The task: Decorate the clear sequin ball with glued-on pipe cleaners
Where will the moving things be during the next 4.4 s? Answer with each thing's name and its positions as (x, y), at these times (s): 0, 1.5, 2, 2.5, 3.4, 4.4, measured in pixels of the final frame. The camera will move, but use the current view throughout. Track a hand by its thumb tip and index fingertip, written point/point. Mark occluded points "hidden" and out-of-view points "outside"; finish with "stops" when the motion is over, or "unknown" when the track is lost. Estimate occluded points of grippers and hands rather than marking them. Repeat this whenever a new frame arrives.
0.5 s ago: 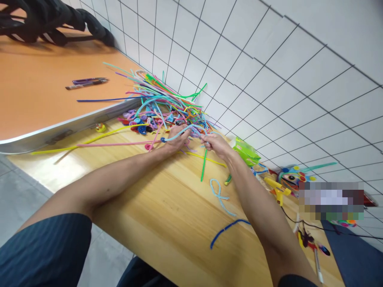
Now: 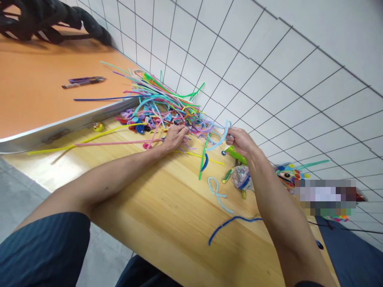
bent light blue pipe cleaner: (221, 139) (260, 167) stops
left hand: (187, 128)/(187, 135) (195, 140)/(194, 141) (192, 133)/(194, 132) (193, 120)/(192, 122) unknown
right hand: (222, 128)/(229, 134) (277, 173)/(271, 171) (280, 177)/(273, 175) (278, 177)/(272, 174) (271, 176)/(265, 173) (225, 149)/(217, 148)

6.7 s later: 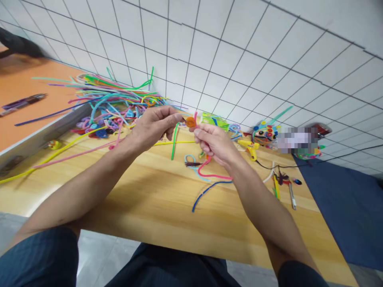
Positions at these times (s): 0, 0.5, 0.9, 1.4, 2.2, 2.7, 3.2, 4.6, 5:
yellow hot glue gun: (249, 147) (249, 147) (249, 147) (249, 146) (244, 166) (237, 169) (240, 168) (236, 170) (235, 170)
pink pipe cleaner with orange coils: (203, 159) (255, 205) (236, 184) (236, 182) (238, 182) (239, 185) stops
dark brown tassel: (191, 164) (245, 209) (236, 199) stops
left hand: (185, 116)/(180, 125) (226, 179)/(221, 184) (217, 176)/(216, 180) (216, 179)/(216, 179) (216, 181)/(215, 179) stops
right hand: (191, 128)/(193, 132) (239, 186)/(236, 189) (252, 183)/(249, 184) (252, 156)/(256, 151) (244, 173)/(246, 176) (238, 177)/(236, 176) (240, 175)/(244, 179) (235, 176)/(239, 180) (235, 176)/(240, 180)

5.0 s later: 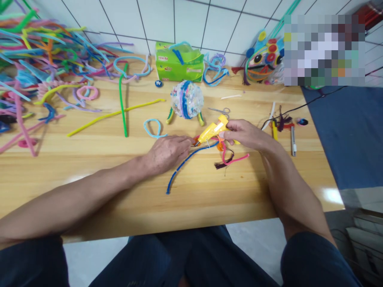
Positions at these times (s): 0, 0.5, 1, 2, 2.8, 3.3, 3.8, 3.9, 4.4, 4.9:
yellow hot glue gun: (215, 129) (215, 129) (215, 129) (215, 128) (229, 122) (244, 111) (315, 76) (360, 70) (367, 71) (319, 79)
dark brown tassel: hidden hidden hidden hidden hidden (119, 94) (182, 112) (223, 120) (259, 122) (259, 122)
left hand: (191, 149)/(191, 149) (191, 147)/(192, 147) (191, 148)/(192, 147) (191, 148)/(192, 146) (184, 131)/(183, 137) (130, 63)/(122, 78) (192, 79)/(183, 91) (231, 90)/(226, 98) (261, 108)/(258, 113) (229, 162)/(227, 160)
right hand: (217, 136)/(226, 140) (219, 136)/(228, 140) (219, 135)/(227, 138) (219, 136)/(227, 139) (230, 128)/(237, 133) (240, 116)/(250, 123) (302, 90)/(303, 93) (337, 87)/(336, 87) (350, 81)/(345, 94) (307, 85)/(305, 98)

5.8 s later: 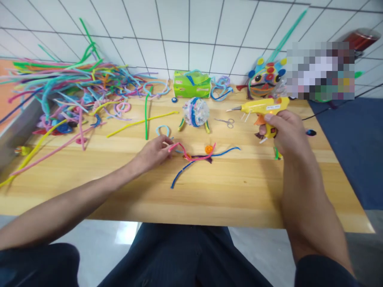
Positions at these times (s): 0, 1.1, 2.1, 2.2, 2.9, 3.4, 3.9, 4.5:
yellow hot glue gun: (264, 108) (257, 112) (243, 120) (238, 123) (212, 142) stops
dark brown tassel: (205, 159) (199, 154) (176, 141) (184, 151) (175, 142) (175, 143) (178, 141) hidden
left hand: (178, 147)/(174, 147) (187, 149)/(190, 149) (173, 138)/(176, 142) (182, 145)/(185, 145) (186, 157)/(185, 158) (187, 163)/(184, 165) (184, 160)/(186, 162) (185, 156)/(183, 159)
right hand: (260, 115)/(262, 122) (252, 121)/(254, 123) (241, 127)/(246, 134) (237, 130)/(242, 137) (213, 149)/(219, 151) (211, 152)/(216, 154) (210, 152)/(215, 154) (213, 149)/(220, 154)

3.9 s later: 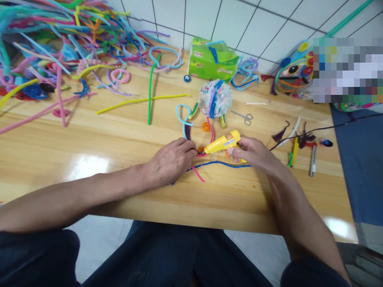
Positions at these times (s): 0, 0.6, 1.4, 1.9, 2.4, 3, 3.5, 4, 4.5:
left hand: (192, 155)/(193, 157) (193, 150)/(189, 153) (192, 153)/(191, 154) (192, 152)/(190, 153) (193, 152)/(189, 153) (192, 152)/(188, 155) (191, 154)/(188, 156) (193, 153)/(194, 155) (195, 153)/(200, 152)
right hand: (225, 151)/(228, 154) (228, 148)/(233, 154) (227, 146)/(234, 154) (227, 145)/(236, 155) (228, 145)/(236, 155) (228, 145)/(237, 156) (229, 145)/(236, 155) stops

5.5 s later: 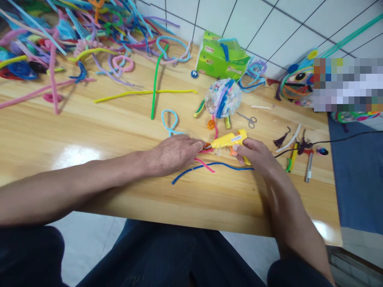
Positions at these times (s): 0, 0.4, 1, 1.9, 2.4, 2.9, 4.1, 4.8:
yellow hot glue gun: (231, 140) (233, 140) (273, 135) (290, 143) (361, 116) hidden (323, 94) (323, 94)
pink pipe cleaner with orange coils: (207, 151) (208, 150) (244, 164) (244, 164) (231, 178) (223, 175) (229, 143) (231, 131)
dark brown tassel: hidden hidden (191, 60) (306, 144) stops
left hand: (197, 153)/(202, 151) (195, 141)/(194, 146) (222, 29)/(200, 39) (241, 111)/(233, 105) (220, 176)/(219, 159) (212, 173)/(209, 174) (235, 141)/(221, 144) (223, 129)/(223, 121)
right hand: (233, 146)/(236, 155) (234, 145)/(237, 154) (255, 142)/(252, 148) (264, 145)/(259, 146) (314, 120)/(302, 127) unknown

